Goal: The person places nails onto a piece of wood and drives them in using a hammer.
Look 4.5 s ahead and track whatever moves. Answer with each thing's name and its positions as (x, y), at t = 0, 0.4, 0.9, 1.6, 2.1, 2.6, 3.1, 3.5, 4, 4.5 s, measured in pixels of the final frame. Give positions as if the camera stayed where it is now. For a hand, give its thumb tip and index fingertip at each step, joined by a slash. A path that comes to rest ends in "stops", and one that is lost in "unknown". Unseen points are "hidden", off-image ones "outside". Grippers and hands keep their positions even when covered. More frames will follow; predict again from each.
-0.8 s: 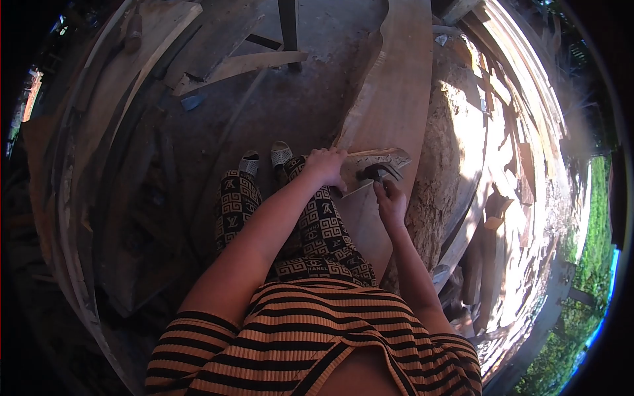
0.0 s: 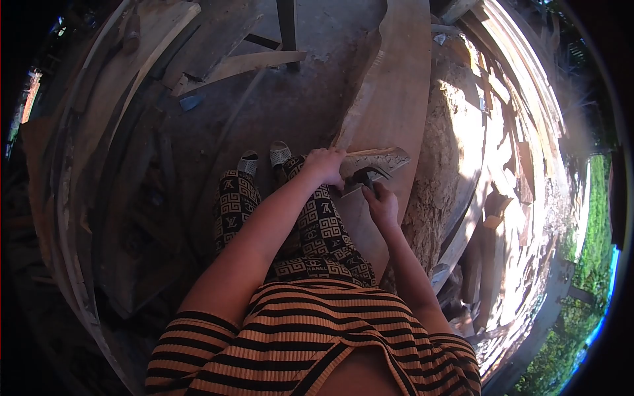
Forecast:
claw hammer: (371, 183) (378, 182) (376, 189) (316, 207) (308, 212) (309, 207) (313, 211) (317, 211) (392, 172) (372, 179)
left hand: (342, 188)/(339, 161) (344, 180)/(338, 160) (327, 167)/(316, 156) (293, 177)/(282, 170) (293, 180)/(284, 171) (291, 188)/(284, 181) (167, 152)/(150, 129) (145, 130)/(120, 87) (145, 120)/(133, 82) (143, 116)/(133, 81)
right hand: (365, 189)/(372, 185) (370, 188)/(375, 185) (369, 188)/(372, 197) (307, 217)/(311, 218) (304, 222)/(315, 211) (306, 220)/(316, 210) (308, 221)/(315, 216) (310, 220)/(316, 217) (386, 174)/(384, 180) (369, 184)/(377, 179)

